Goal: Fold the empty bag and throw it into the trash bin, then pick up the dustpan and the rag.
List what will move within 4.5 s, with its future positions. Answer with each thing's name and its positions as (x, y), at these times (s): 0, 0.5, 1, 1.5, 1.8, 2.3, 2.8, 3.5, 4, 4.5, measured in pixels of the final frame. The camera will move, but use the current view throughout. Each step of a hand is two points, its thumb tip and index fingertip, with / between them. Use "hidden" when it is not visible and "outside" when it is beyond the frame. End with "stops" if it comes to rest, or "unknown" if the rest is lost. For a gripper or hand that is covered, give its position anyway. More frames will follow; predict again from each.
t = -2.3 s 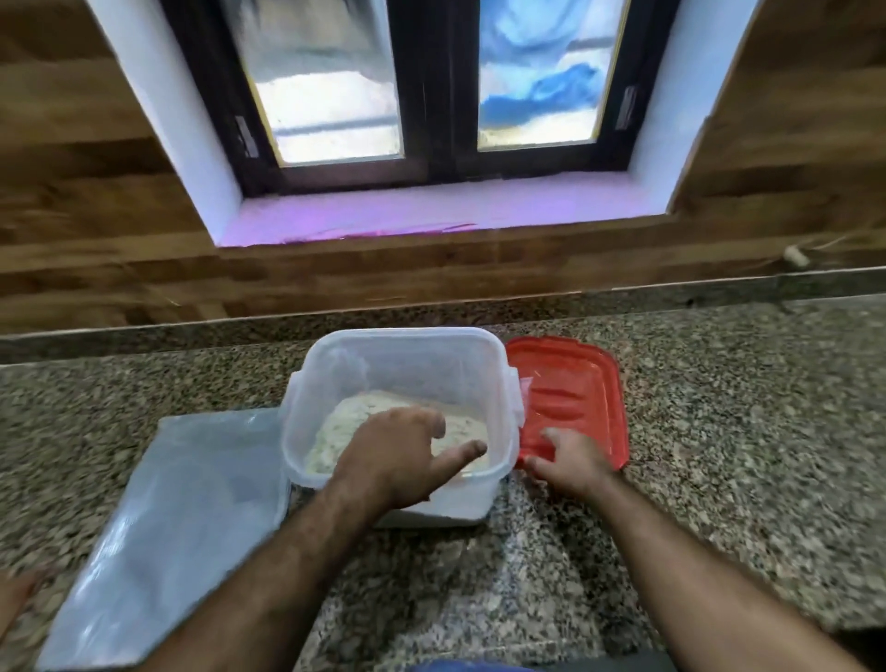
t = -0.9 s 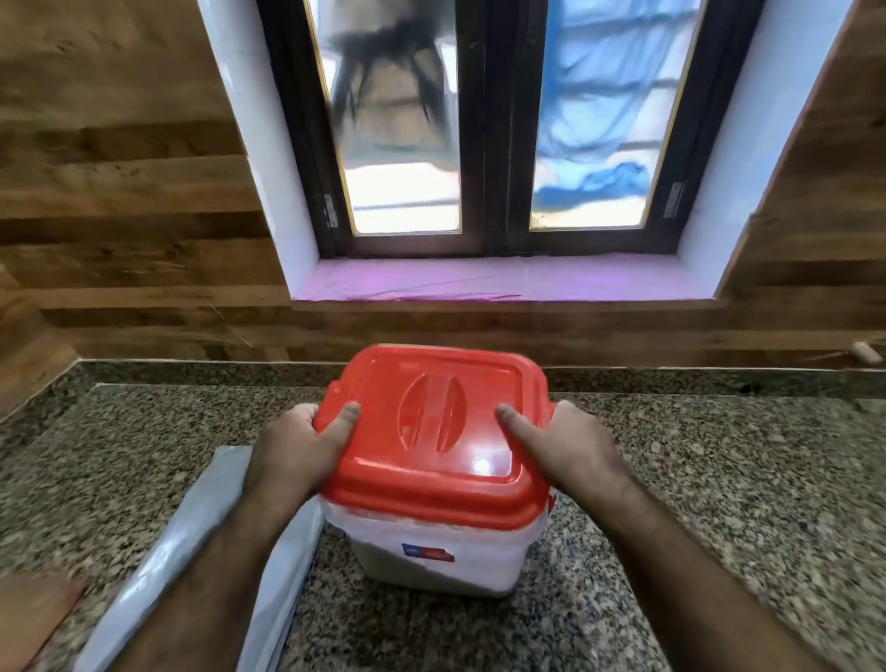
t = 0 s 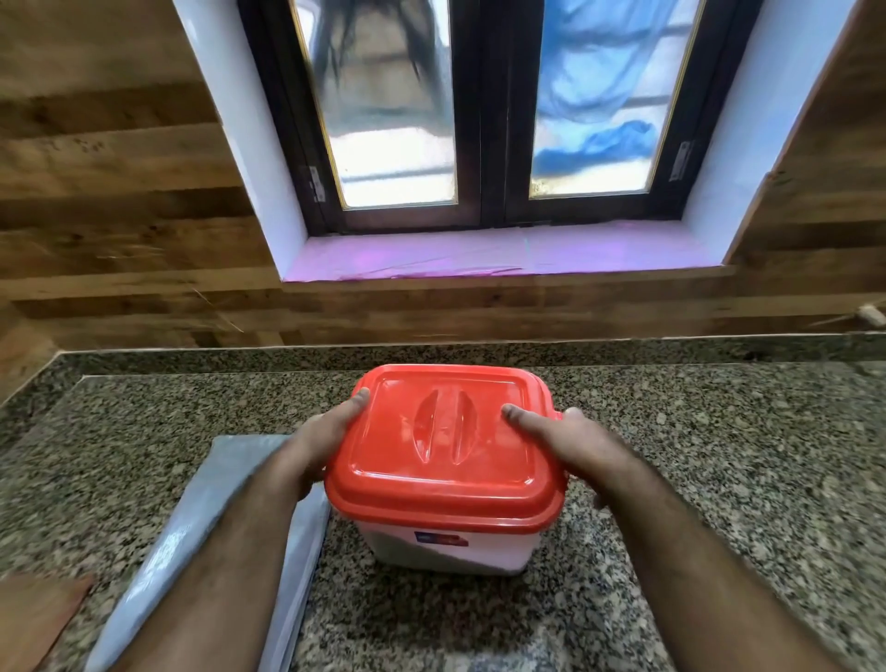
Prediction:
red plastic lid: (446, 438) (448, 437) (446, 435) (449, 349) (452, 316) stops
translucent plastic container: (448, 543) (448, 543) (440, 543) (449, 436) (454, 397) stops
empty gray-white bag: (201, 533) (201, 533) (201, 533) (201, 533) (201, 533) (201, 533) (215, 547) (177, 533) (182, 553) (173, 578)
left hand: (373, 387)/(380, 437) (378, 389)/(336, 412) (418, 459)/(385, 420) (426, 360)/(399, 342) (439, 319)/(407, 304) (397, 401)/(371, 351) (183, 539)/(171, 534) (159, 557)/(152, 540) (152, 540)/(160, 534) (192, 514)/(207, 504)
right hand: (504, 404)/(551, 432) (492, 412)/(556, 437) (461, 456)/(524, 422) (467, 362)/(508, 342) (472, 322)/(507, 308) (395, 439)/(408, 387) (279, 557)/(307, 548) (308, 550)/(295, 530) (332, 534)/(323, 530) (326, 529)/(320, 530)

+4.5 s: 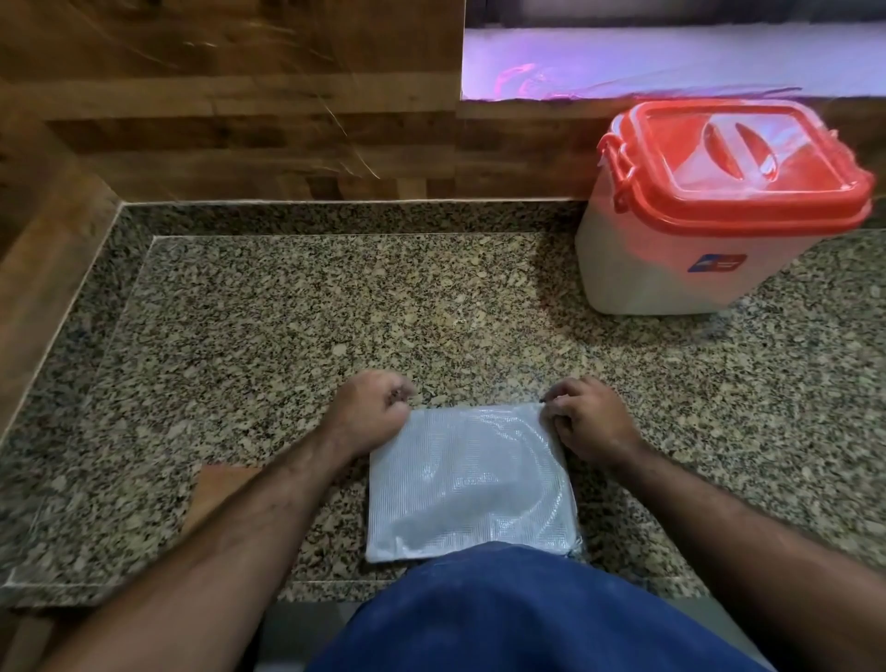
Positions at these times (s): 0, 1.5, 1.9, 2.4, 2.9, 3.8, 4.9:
empty gray-white bag: (471, 481) (429, 668) outside outside outside outside hidden
blue dustpan: hidden outside outside outside outside (317, 651) (340, 627)
left hand: (404, 403)/(413, 392) (352, 663)/(339, 614) outside outside outside outside unknown
right hand: (550, 415)/(541, 415) (466, 556)/(414, 535) outside outside outside outside outside

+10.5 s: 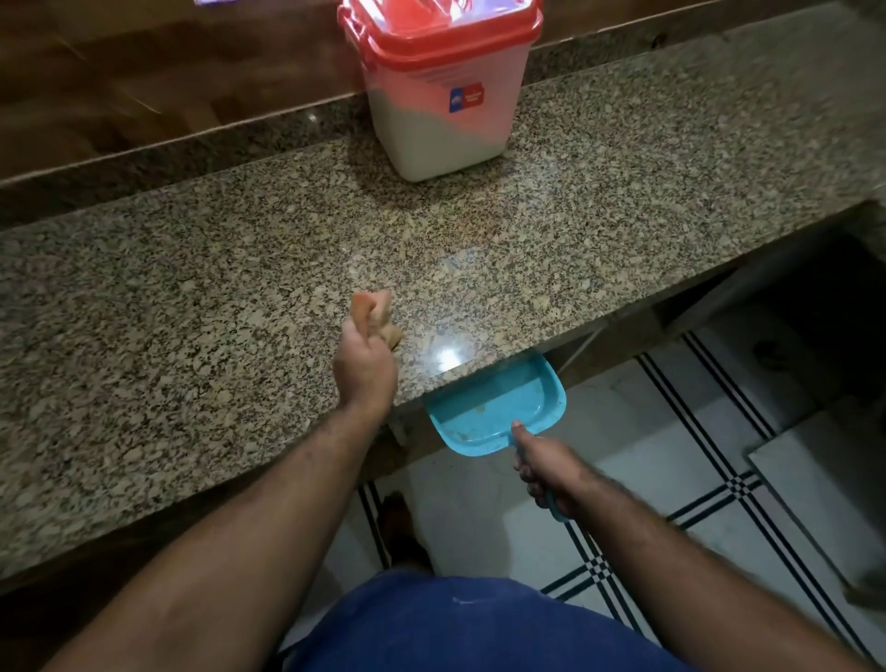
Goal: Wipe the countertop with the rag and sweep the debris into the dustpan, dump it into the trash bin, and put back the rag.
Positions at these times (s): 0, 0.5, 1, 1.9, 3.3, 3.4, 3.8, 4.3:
blue dustpan: (496, 405) (521, 400) (553, 396) (607, 357) (614, 365) (621, 366) (610, 374) (543, 435)
orange rag: (374, 319) (454, 304) (524, 293) (639, 281) (615, 264) (607, 295) (561, 327) (486, 439)
left hand: (372, 319)/(377, 318) (442, 301)/(450, 298) (518, 271)/(527, 281) (624, 269)/(639, 277) (620, 270)/(623, 287) (610, 308)/(621, 307) (579, 344)/(578, 330) (473, 473)/(478, 432)
right hand: (516, 422)/(518, 464) (542, 419)/(545, 456) (575, 413)/(586, 453) (606, 365)/(616, 397) (621, 373)/(646, 405) (624, 373)/(650, 405) (619, 383)/(643, 414) (571, 429)/(597, 460)

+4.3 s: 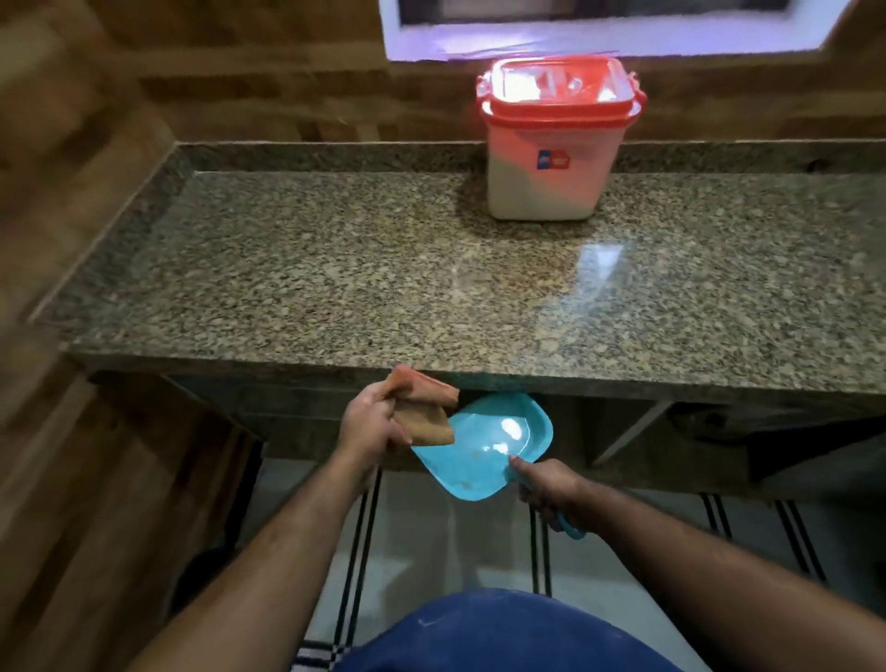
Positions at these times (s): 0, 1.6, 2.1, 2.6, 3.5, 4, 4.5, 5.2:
blue dustpan: (485, 445) (227, 589) (232, 600) (251, 591) (263, 589) stops
orange rag: (421, 406) hidden outside outside outside (110, 536) (237, 298) (265, 312)
right hand: (513, 455)/(522, 492) (213, 600)/(228, 606) (211, 605)/(224, 611) (261, 622)/(276, 611) (166, 614)/(189, 651) (113, 527)/(117, 518) (253, 301)/(258, 292) (285, 336)/(282, 332)

